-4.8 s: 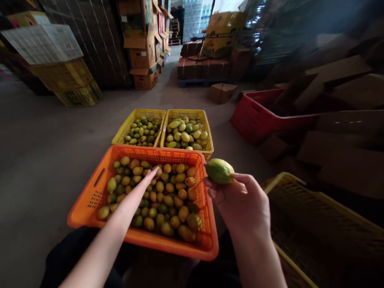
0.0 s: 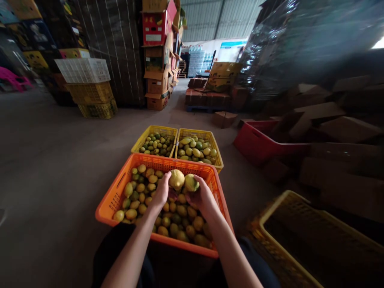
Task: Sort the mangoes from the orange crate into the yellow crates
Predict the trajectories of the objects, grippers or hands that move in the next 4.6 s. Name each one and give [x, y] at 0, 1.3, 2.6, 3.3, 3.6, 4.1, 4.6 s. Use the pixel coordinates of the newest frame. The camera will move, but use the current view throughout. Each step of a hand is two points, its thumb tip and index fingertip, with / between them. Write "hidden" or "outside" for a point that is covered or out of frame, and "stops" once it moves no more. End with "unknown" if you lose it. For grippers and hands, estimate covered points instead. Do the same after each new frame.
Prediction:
small green and yellow mango: [191, 182] [171, 176] [163, 185] [164, 175] [167, 173] [167, 179] [167, 179]
large yellow-green mango: [176, 179] [169, 192] [180, 186] [186, 182] [188, 181] [194, 187] [192, 186]
right hand: [194, 173]/[190, 184] [161, 204]/[166, 179] [177, 194]/[177, 176] [186, 175]/[182, 177] [191, 173]/[188, 173] [195, 171]/[190, 177] [196, 172]/[190, 176]

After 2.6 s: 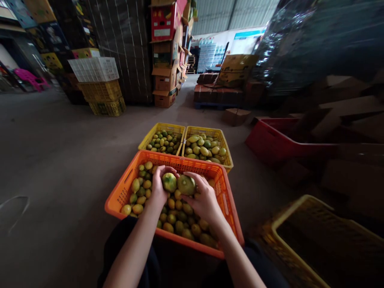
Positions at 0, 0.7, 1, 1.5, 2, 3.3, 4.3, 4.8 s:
small green and yellow mango: [169, 182] [170, 173] [173, 171] [173, 177] [173, 177] [168, 175] stops
large yellow-green mango: [187, 185] [192, 181] [195, 179] [201, 186] [199, 184] [198, 183] [198, 184] [196, 179]
right hand: [183, 193]/[184, 174] [193, 174]/[189, 176] [198, 172]/[195, 171] [202, 170]/[197, 176] [204, 171]/[198, 175] [203, 174]/[198, 174] [200, 173]/[191, 173] [199, 171]/[194, 173]

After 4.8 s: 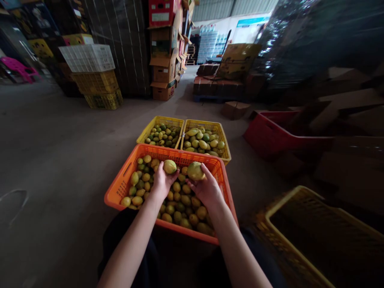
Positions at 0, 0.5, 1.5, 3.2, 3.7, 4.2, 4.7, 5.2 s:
small green and yellow mango: [170, 166] [180, 163] [173, 157] hidden hidden hidden hidden hidden
large yellow-green mango: [196, 171] [201, 165] [201, 163] [208, 180] [193, 180] hidden hidden hidden
left hand: [162, 162]/[168, 162] [183, 171]/[174, 156] [166, 157]/[173, 153] [153, 167]/[151, 166] [151, 163]/[154, 163] [155, 165]/[158, 166] [167, 195]/[166, 197] unknown
right hand: [198, 164]/[193, 166] [193, 174]/[207, 158] [207, 161]/[201, 158] [206, 171]/[206, 170] [196, 158]/[192, 162] [199, 178]/[196, 179] [214, 184]/[208, 183] [237, 177]/[231, 178]

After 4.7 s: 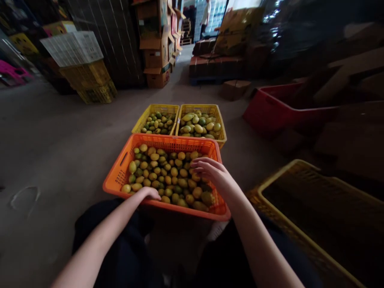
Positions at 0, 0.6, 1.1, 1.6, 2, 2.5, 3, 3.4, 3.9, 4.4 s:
oval light green mango: hidden hidden [163, 150] [142, 158] [141, 152] [162, 156] [164, 153] [162, 154] [159, 153] [159, 157]
plump yellow-green mango: [208, 198] [208, 198] [208, 198] [208, 198] [194, 192] [186, 161] [182, 155] [178, 156] [180, 158] [192, 157]
right hand: [199, 162]/[195, 162] [220, 152]/[215, 154] [220, 154]/[217, 154] [200, 181]/[199, 182] [194, 190]/[196, 187] [189, 147]/[184, 151] [186, 145]/[175, 151] [183, 140]/[175, 147] [183, 146]/[181, 147] [194, 148]/[189, 147]

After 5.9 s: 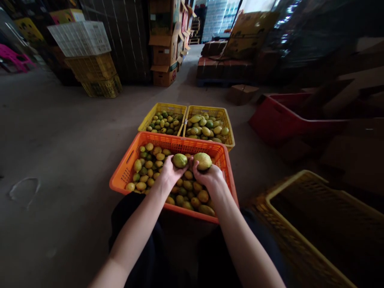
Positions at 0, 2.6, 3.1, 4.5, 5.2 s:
oval light green mango: [180, 161] [173, 156] [171, 155] [162, 164] [164, 160]
plump yellow-green mango: hidden hidden [194, 156] [213, 171] [193, 165]
left hand: [176, 155]/[182, 152] [168, 145]/[172, 144] [165, 144]/[168, 144] [159, 158]/[164, 156] [160, 150]/[167, 149]

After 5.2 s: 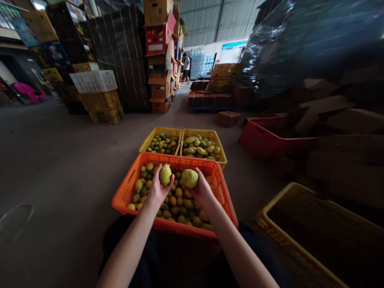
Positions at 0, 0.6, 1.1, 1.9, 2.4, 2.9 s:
plump yellow-green mango: [190, 178] [197, 181] [226, 187] [212, 155] hidden hidden
left hand: [161, 165]/[167, 165] [172, 169]/[177, 168] unknown
right hand: [194, 169]/[190, 171] [198, 168]/[191, 170] [225, 177]/[221, 177] [221, 161]/[212, 164] unknown

